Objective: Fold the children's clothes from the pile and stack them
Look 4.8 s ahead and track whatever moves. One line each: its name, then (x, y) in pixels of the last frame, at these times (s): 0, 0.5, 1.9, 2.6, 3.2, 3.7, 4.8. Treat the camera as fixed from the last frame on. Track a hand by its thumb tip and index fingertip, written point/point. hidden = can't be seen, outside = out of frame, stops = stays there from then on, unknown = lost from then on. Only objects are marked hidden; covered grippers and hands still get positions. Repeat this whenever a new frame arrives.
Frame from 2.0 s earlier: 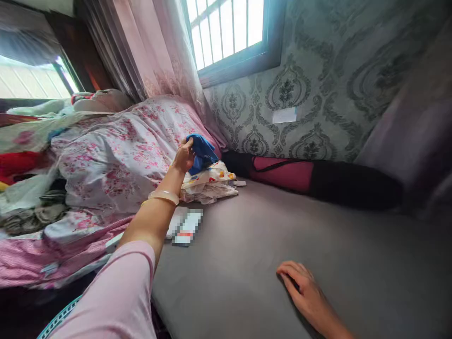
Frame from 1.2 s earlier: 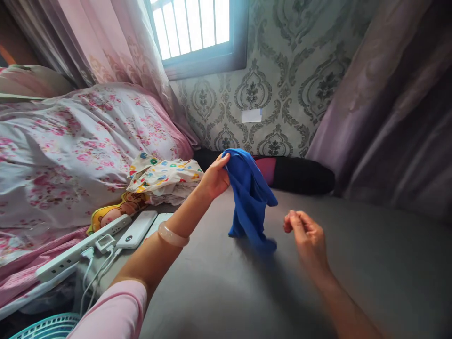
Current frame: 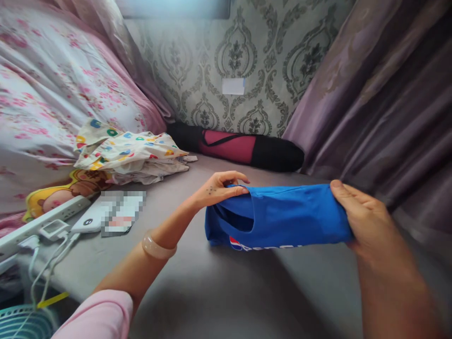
blue Pepsi T-shirt: (272, 220) (254, 236) (254, 232) (262, 241) (261, 242) (269, 225) (290, 164)
left hand: (248, 192)/(250, 186) (256, 196)/(257, 201) (228, 203)/(230, 205) (223, 203)/(227, 201) (238, 222)/(242, 215) (244, 184)/(241, 182) (268, 87)/(272, 81)
right hand: (328, 182)/(324, 196) (293, 244)/(294, 251) (278, 200)/(279, 202) (299, 217)/(298, 216) (296, 224)/(297, 222) (308, 206)/(301, 204) (388, 100)/(373, 101)

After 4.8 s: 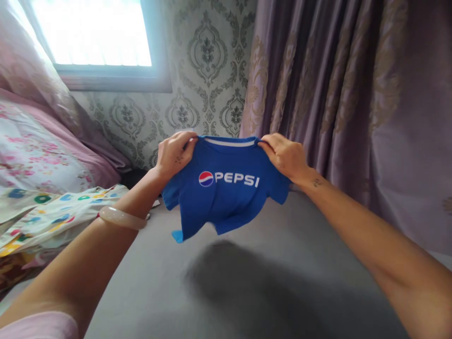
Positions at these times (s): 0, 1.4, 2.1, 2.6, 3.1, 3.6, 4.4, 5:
blue Pepsi T-shirt: (226, 190) (232, 203) (224, 194) (215, 194) (212, 196) (205, 230) (224, 297) (224, 288)
left hand: (196, 143)/(199, 138) (194, 151)/(197, 148) (188, 147)/(189, 147) (181, 145)/(181, 147) (165, 143)/(172, 140) unknown
right hand: (259, 145)/(258, 144) (250, 156)/(249, 155) (248, 146)/(246, 145) (243, 140)/(242, 144) (246, 135)/(242, 136) (277, 152)/(267, 141) (240, 220)/(240, 223) (238, 221)/(238, 221)

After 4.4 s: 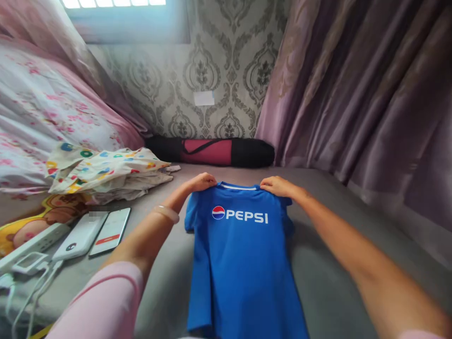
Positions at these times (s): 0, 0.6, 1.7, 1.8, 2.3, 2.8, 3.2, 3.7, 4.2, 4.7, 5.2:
blue Pepsi T-shirt: (242, 247) (240, 242) (240, 227) (241, 226) (247, 227) (246, 228) (246, 229) (246, 229) (243, 227) stops
left hand: (219, 184)/(217, 188) (220, 186)/(219, 188) (233, 181)/(234, 179) (243, 186)/(246, 184) (261, 193)/(260, 188) (260, 193)/(259, 187) (263, 194)/(260, 187) (260, 193)/(258, 187) (201, 183)/(203, 182) (197, 197)/(199, 196) (208, 190)/(207, 192)
right hand: (262, 188)/(261, 191) (256, 190)/(256, 191) (265, 175)/(267, 187) (266, 178)/(270, 189) (274, 186)/(277, 188) (281, 190)/(278, 189) (283, 192)/(282, 192) (289, 195)/(290, 196) (266, 189)/(266, 188) (224, 186)/(219, 182) (223, 186)/(222, 182)

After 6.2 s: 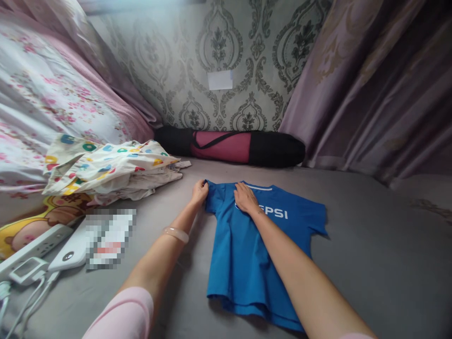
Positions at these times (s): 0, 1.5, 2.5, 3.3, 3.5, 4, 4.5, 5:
left hand: (210, 184)/(211, 186) (211, 209)/(204, 212) (211, 253)/(203, 244) (214, 283)/(214, 271) (211, 285)/(213, 268) (183, 284)/(197, 270) (188, 291)/(200, 292) (209, 266)/(209, 266)
right hand: (235, 191)/(236, 184) (229, 193)/(232, 185) (345, 259)/(337, 259) (330, 327)/(324, 325) (336, 324)/(326, 318) outside/(323, 325) outside (334, 319)/(327, 332)

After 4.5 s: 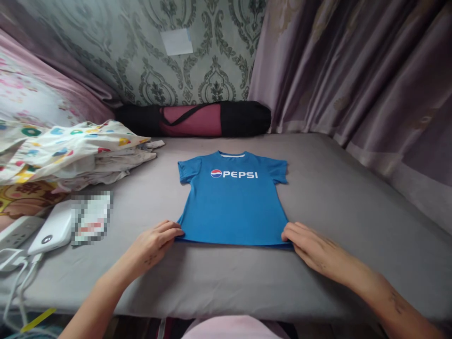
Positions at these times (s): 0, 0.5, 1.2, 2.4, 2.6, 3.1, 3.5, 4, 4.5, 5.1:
left hand: (174, 236)/(186, 236) (190, 215)/(191, 218) (203, 208)/(206, 192) (180, 223)/(177, 230) (176, 221)/(174, 232) (171, 225)/(170, 238) (169, 224)/(168, 231) (209, 208)/(206, 193) (215, 217)/(216, 200) (204, 234)/(210, 212)
right hand: (297, 243)/(286, 248) (282, 226)/(278, 235) (252, 210)/(247, 193) (196, 181)/(194, 182) (183, 183)/(185, 178) (186, 169)/(186, 173) (205, 167)/(200, 163) (217, 194)/(215, 182) (241, 214)/(232, 205) (262, 266)/(245, 234)

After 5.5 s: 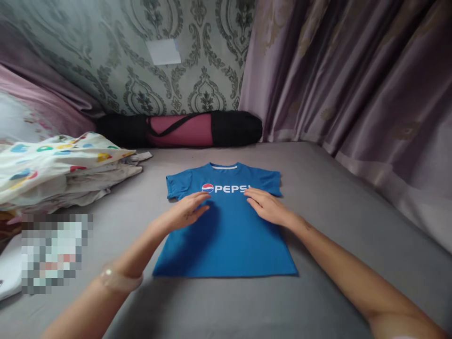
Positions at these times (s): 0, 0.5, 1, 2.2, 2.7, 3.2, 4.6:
left hand: (208, 208)/(213, 199) (212, 174)/(208, 167) (220, 177)/(219, 169) (230, 177)/(231, 170) (230, 177)/(231, 171) (280, 182)/(276, 181) unknown
right hand: (248, 202)/(241, 197) (235, 173)/(238, 166) (226, 177)/(227, 168) (245, 162)/(241, 158) (287, 194)/(285, 200) (287, 245)/(291, 256) (270, 266)/(252, 257)

